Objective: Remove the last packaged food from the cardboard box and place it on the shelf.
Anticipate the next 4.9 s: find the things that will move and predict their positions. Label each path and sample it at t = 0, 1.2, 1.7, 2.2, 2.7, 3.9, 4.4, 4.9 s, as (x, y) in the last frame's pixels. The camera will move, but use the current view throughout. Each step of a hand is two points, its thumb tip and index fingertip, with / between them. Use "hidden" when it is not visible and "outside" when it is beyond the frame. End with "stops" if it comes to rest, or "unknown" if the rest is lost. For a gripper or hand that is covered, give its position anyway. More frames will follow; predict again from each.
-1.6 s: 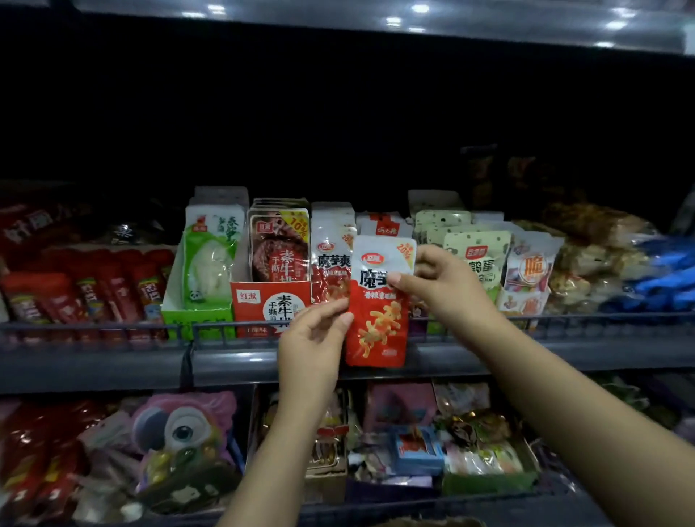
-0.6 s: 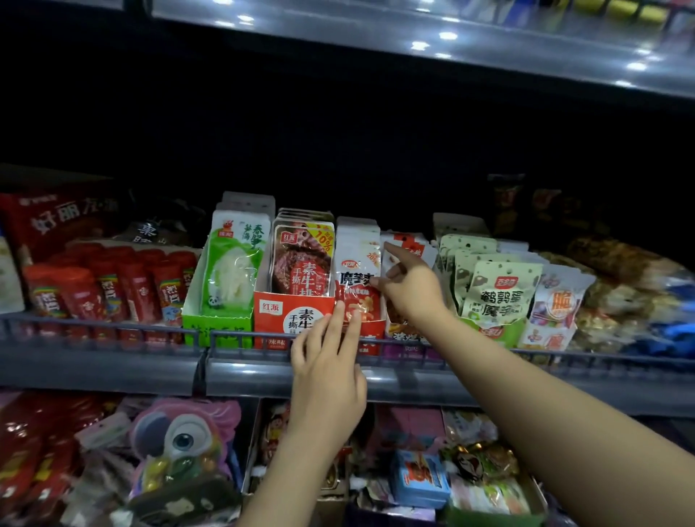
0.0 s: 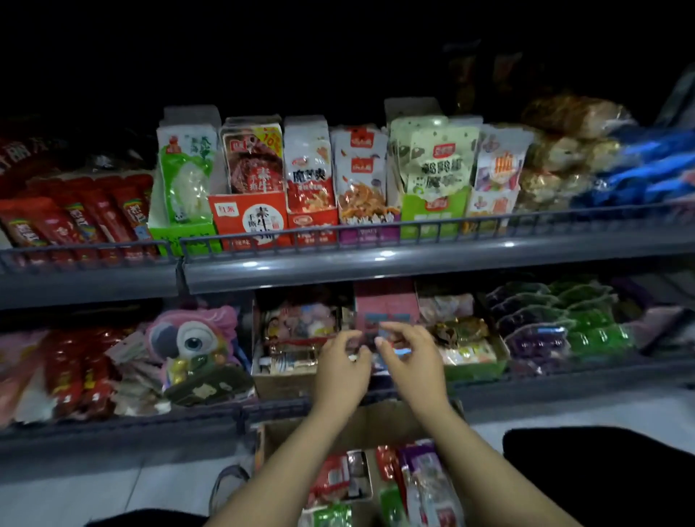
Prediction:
green bamboo shoot packet: (332, 516) outside outside (378, 502) (404, 430) (375, 258) (312, 183) (141, 132)
left hand: (364, 345)/(366, 335) outside/(315, 517) outside/(330, 520) (349, 468)/(355, 475) (366, 374)/(369, 389) (357, 292)/(353, 275) (319, 244)/(317, 220) (185, 207)/(157, 182)
right hand: (378, 340)/(380, 326) outside/(358, 526) (353, 523)/(359, 526) (383, 471)/(385, 476) (415, 386)/(407, 404) (394, 279)/(389, 260) (362, 215)/(359, 205) (223, 107)/(224, 103)

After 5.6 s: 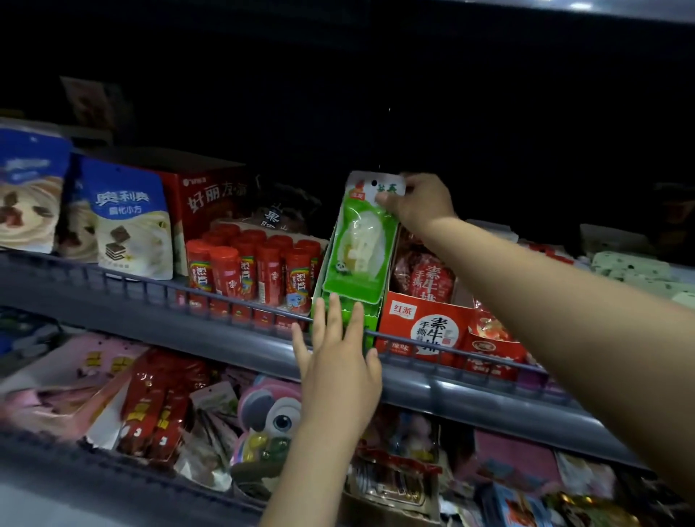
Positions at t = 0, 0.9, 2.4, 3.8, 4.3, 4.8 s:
green bamboo shoot packet: (364, 238) (357, 270) hidden hidden (353, 273) (353, 273)
left hand: (370, 334)/(351, 282) (371, 332)/(356, 287) outside outside outside outside/(631, 522)
right hand: (376, 190)/(386, 189) (380, 239)/(387, 217) outside outside outside outside

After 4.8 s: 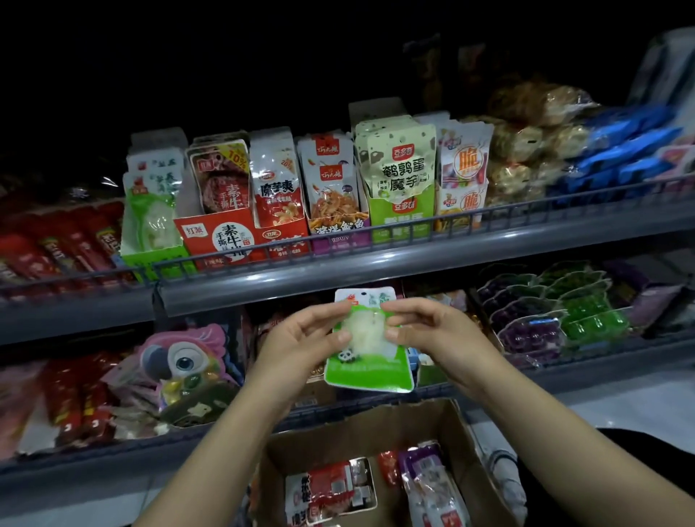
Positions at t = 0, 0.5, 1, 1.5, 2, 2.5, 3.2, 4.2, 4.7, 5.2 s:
green bamboo shoot packet: (368, 340) (368, 299) (296, 252) (166, 223) (127, 180) (145, 209) (152, 214) stops
red and white konjac snack packet: hidden hidden hidden hidden hidden hidden hidden outside outside (345, 524)
left hand: (353, 339)/(352, 307) (358, 307)/(363, 294) (291, 266)/(291, 249) (166, 242)/(152, 225) (152, 254)/(118, 222) (173, 258)/(141, 225) (265, 368)/(269, 345) outside outside (336, 500)/(335, 504)
right hand: (384, 336)/(380, 310) (386, 301)/(382, 268) (311, 235)/(310, 227) (177, 198)/(176, 193) (130, 148)/(141, 139) (155, 189)/(165, 166) (293, 339)/(292, 328) outside outside (350, 505)/(358, 503)

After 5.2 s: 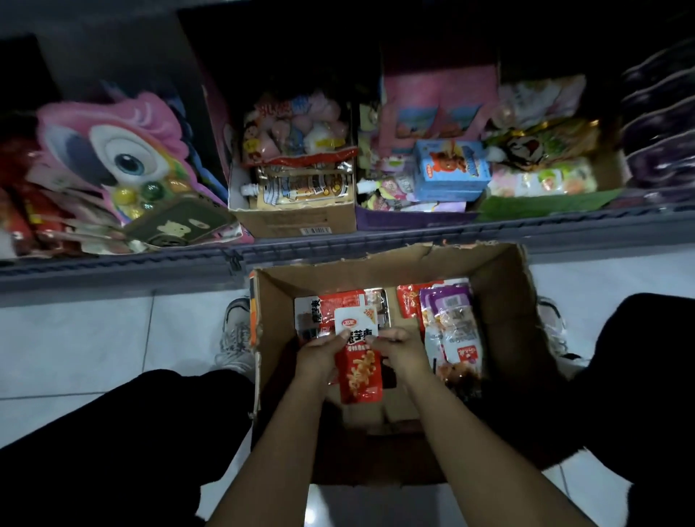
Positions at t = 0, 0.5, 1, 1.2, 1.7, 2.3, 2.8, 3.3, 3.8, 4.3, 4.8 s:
red and white konjac snack packet: (358, 354) (389, 283) (366, 77) outside hidden outside outside stops
red and white konjac snack packet: (331, 303) (331, 303) (331, 303) (331, 303) (331, 303) (331, 303) (331, 303) (331, 303) (331, 303) (340, 307) (372, 321)
left hand: (350, 334)/(349, 336) (377, 246)/(372, 244) outside unknown
right hand: (366, 341)/(374, 339) (401, 257)/(410, 256) outside outside unknown

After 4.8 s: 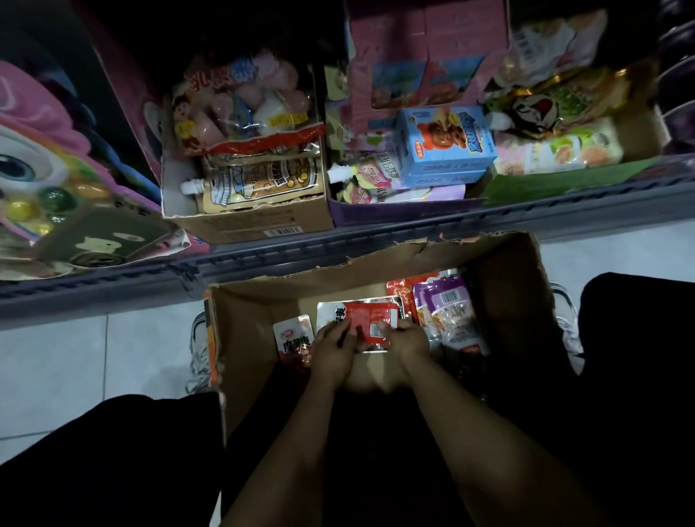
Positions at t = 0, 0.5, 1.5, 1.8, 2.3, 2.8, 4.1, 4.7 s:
red and white konjac snack packet: (362, 323) (382, 318) hidden hidden hidden hidden hidden hidden
left hand: (353, 328)/(349, 318) (371, 301)/(370, 314) unknown
right hand: (377, 322)/(383, 328) (403, 321)/(390, 327) unknown

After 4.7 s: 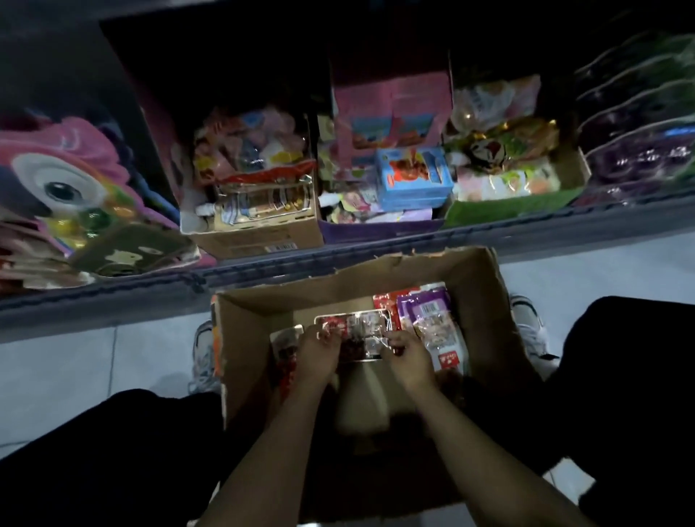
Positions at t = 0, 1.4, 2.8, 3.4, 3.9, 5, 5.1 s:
dark red vegetarian steak packet: (354, 336) (378, 309) hidden hidden hidden hidden hidden
left hand: (337, 330)/(331, 329) (348, 297)/(318, 298) unknown
right hand: (379, 346)/(379, 338) (431, 285)/(425, 299) unknown

